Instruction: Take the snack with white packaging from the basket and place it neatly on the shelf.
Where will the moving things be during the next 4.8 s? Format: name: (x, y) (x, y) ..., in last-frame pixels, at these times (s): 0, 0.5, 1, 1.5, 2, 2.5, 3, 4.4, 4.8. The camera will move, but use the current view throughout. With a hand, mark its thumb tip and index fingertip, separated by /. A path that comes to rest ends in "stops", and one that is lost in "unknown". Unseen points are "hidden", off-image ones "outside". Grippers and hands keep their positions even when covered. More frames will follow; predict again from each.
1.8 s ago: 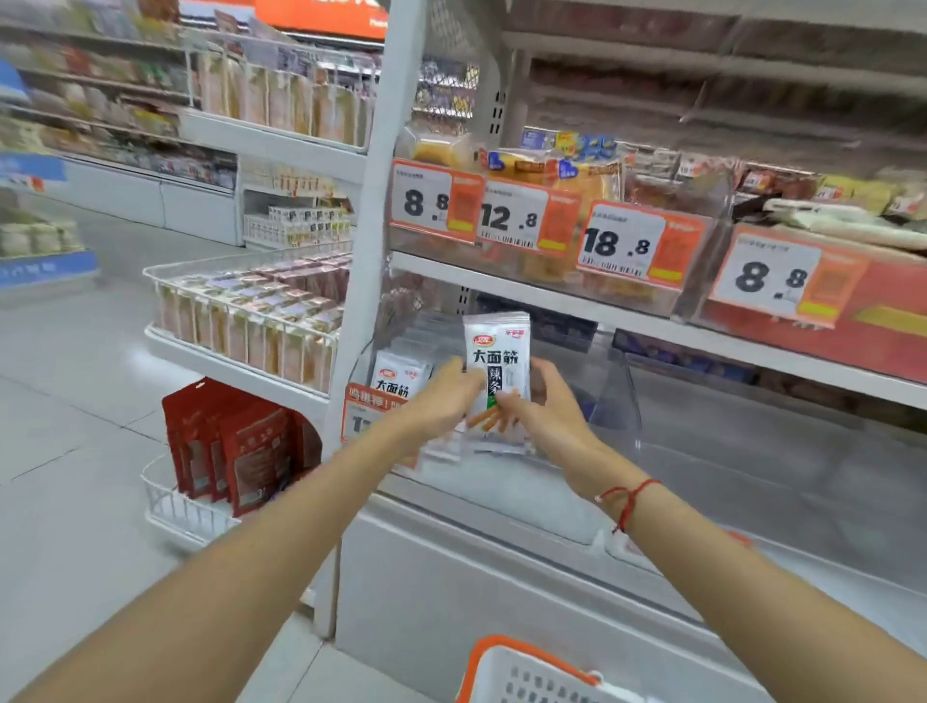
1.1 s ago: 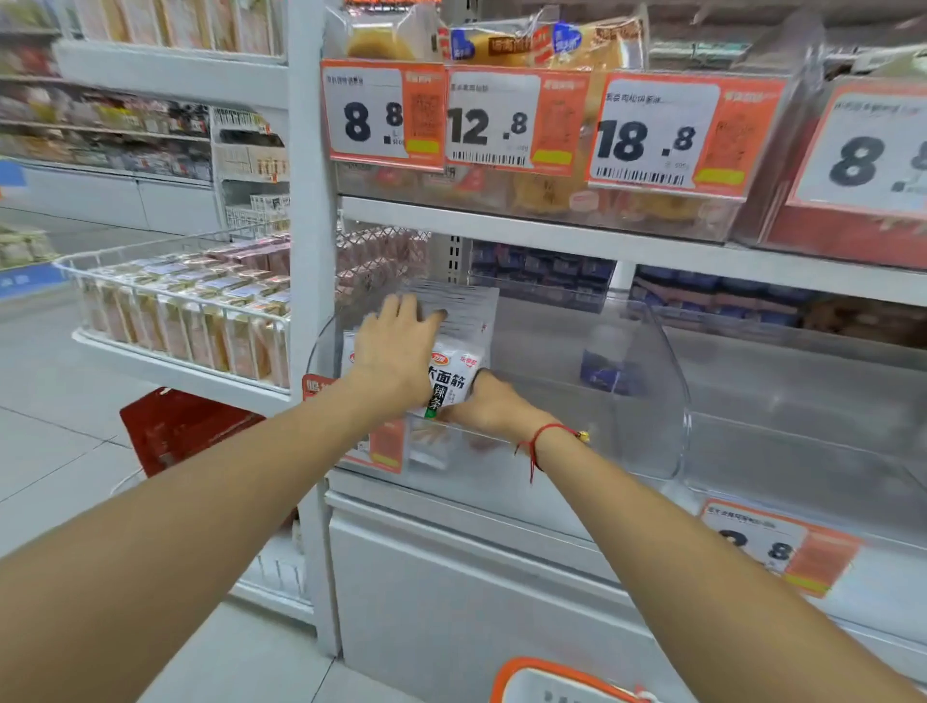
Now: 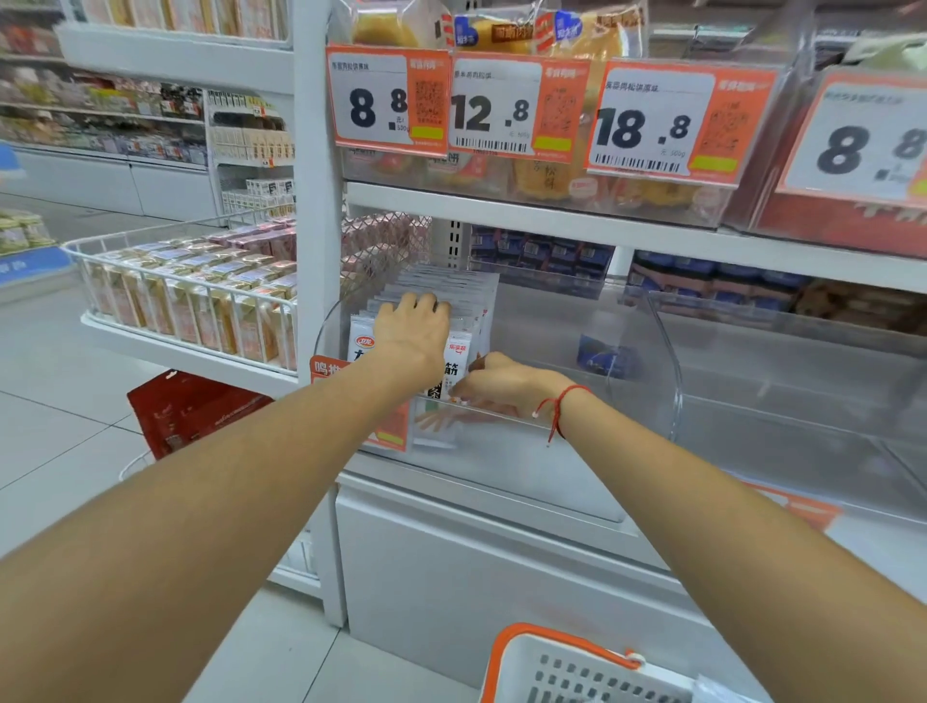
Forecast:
left hand: (422, 357)/(438, 298) (529, 438)/(522, 392) outside outside outside outside outside outside outside
right hand: (447, 395)/(453, 391) (547, 477)/(545, 461) outside outside outside outside outside outside outside

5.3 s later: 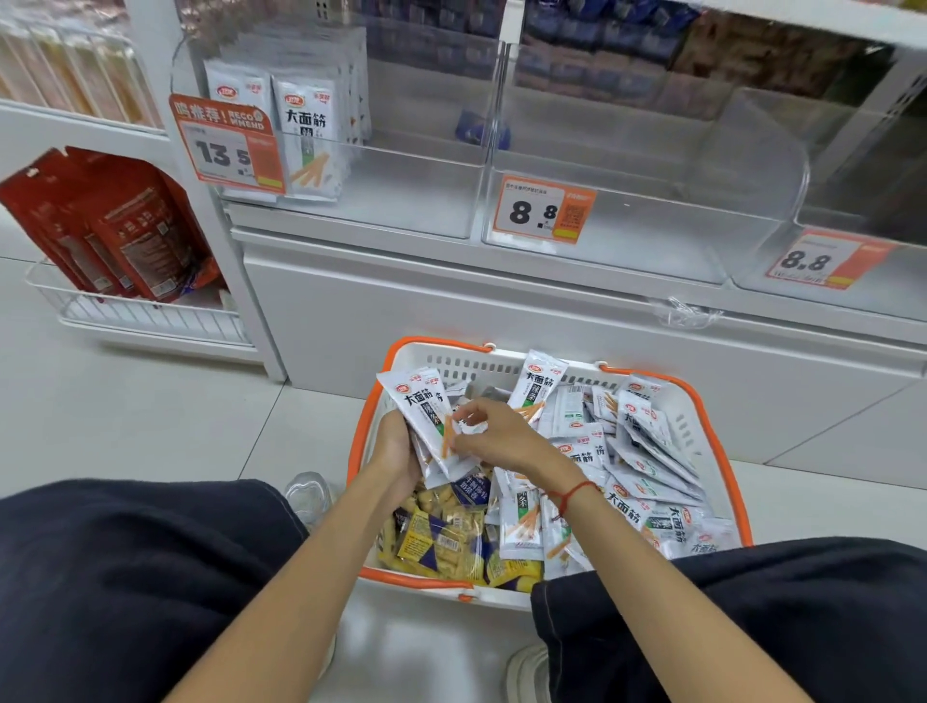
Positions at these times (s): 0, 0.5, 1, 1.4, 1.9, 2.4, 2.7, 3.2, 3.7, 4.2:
bunch of white snack packets: (429, 422) (429, 430) (443, 427) (417, 412) (439, 435) (459, 413) (413, 329) (391, 130) (419, 108) (415, 118)
left hand: (413, 402)/(446, 393) (442, 424)/(448, 417) (442, 421)/(453, 412) (417, 406)/(429, 396) (435, 422)/(442, 427) (451, 393)/(470, 393) (403, 314)/(429, 318) (387, 97)/(385, 129) (401, 101)/(415, 95) (398, 121)/(407, 125)
right hand: (443, 437)/(448, 417) (464, 411)/(463, 416) (556, 410)/(576, 407) (500, 381)/(492, 373) (486, 390)/(488, 406) (461, 356)/(468, 359) (415, 321)/(414, 323) (386, 126)/(373, 134) (417, 99)/(409, 97) (413, 111)/(418, 100)

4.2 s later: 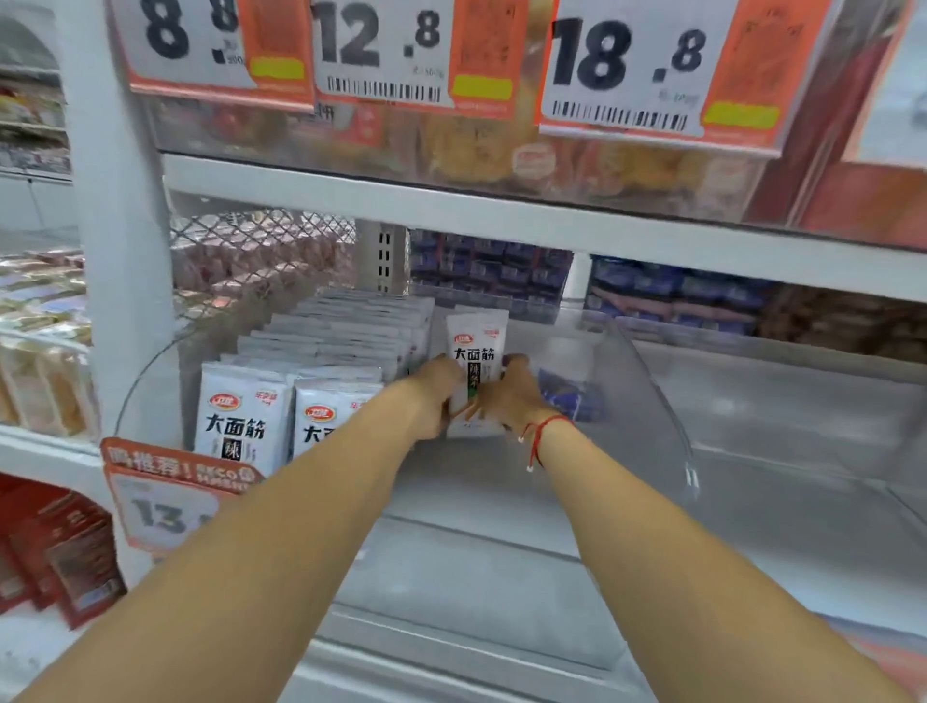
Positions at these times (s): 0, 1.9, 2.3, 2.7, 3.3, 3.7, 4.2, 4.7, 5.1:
bunch of white snack packets: (475, 371) (452, 360) stops
left hand: (455, 376)/(466, 379) (466, 367)/(473, 383) (498, 588)/(537, 595) outside outside outside outside outside outside
right hand: (486, 384)/(492, 371) (484, 401)/(477, 407) (598, 656)/(593, 682) outside outside outside outside outside outside

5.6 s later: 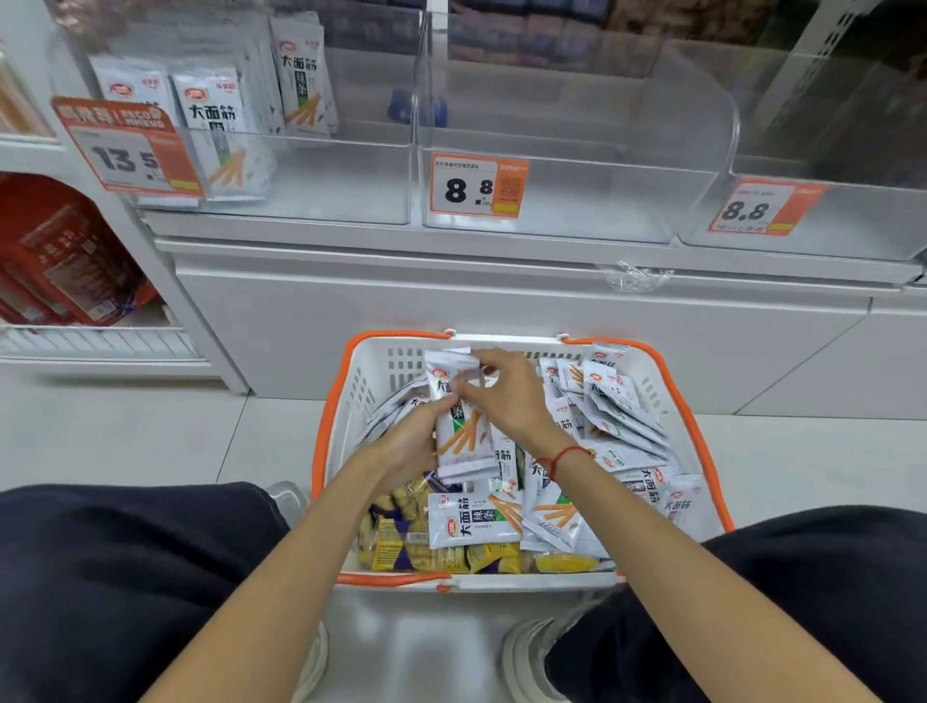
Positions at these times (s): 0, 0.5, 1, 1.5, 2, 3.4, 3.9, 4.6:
bunch of white snack packets: (459, 415) (396, 413) (425, 400) (401, 399) (388, 409) (284, 125) (315, 58) (317, 75)
left hand: (456, 395)/(480, 400) (391, 402)/(405, 395) (407, 392)/(439, 396) (390, 390)/(408, 388) (376, 393)/(382, 401) (266, 89)/(304, 128) (296, 23)/(296, 57) (299, 58)/(284, 34)
right hand: (453, 379)/(457, 368) (464, 501)/(467, 489) (432, 392)/(436, 377) (479, 460)/(509, 464) (471, 450)/(492, 433) (288, 84)/(285, 127) (323, 70)/(330, 69) (325, 92)/(338, 77)

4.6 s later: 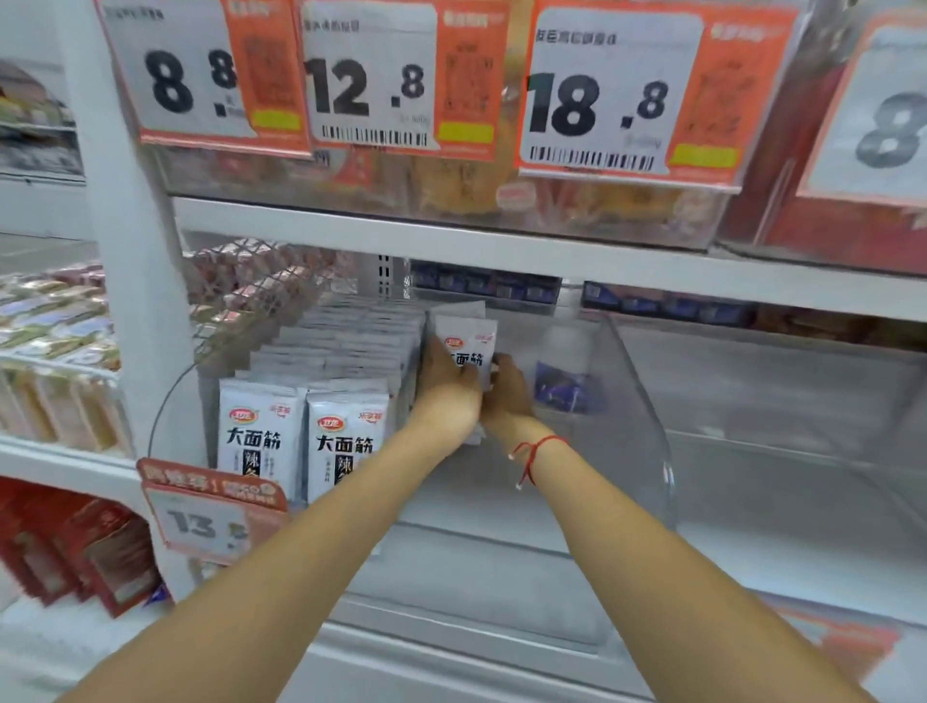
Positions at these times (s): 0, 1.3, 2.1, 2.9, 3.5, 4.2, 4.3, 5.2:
bunch of white snack packets: (466, 365) (460, 373) (445, 381) stops
left hand: (458, 363)/(442, 332) (427, 393)/(462, 306) (439, 429)/(451, 402) outside outside outside outside outside
right hand: (473, 384)/(487, 364) (443, 408)/(474, 381) (485, 432)/(496, 391) outside outside outside outside outside

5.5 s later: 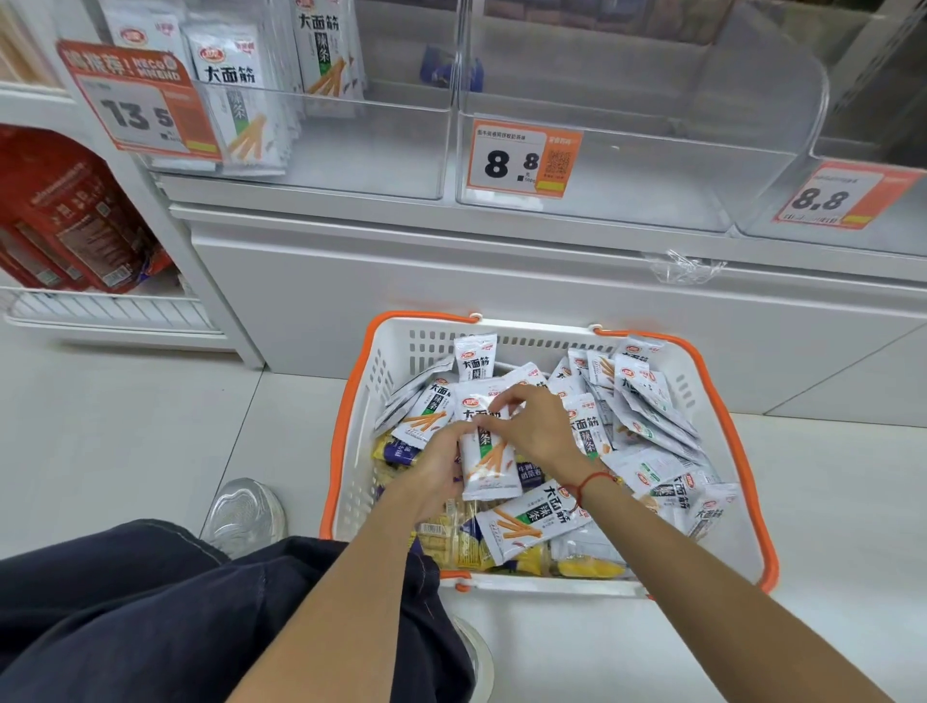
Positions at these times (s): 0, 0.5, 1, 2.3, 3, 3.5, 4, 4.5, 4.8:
bunch of white snack packets: (487, 441) (446, 428) (484, 426) outside (128, 5) (128, 36) (139, 45) (137, 31) (129, 20)
left hand: (474, 430)/(489, 439) (432, 422)/(448, 426) (473, 429)/(470, 418) (238, 9)/(262, 10) (97, 33)/outside outside (91, 8)/outside outside outside
right hand: (475, 412)/(486, 412) (538, 517)/(526, 486) (509, 453)/(492, 433) (286, 53)/outside (144, 57)/(136, 17) (128, 20)/outside (147, 57)/(155, 44) (144, 35)/outside (188, 26)/(179, 17)

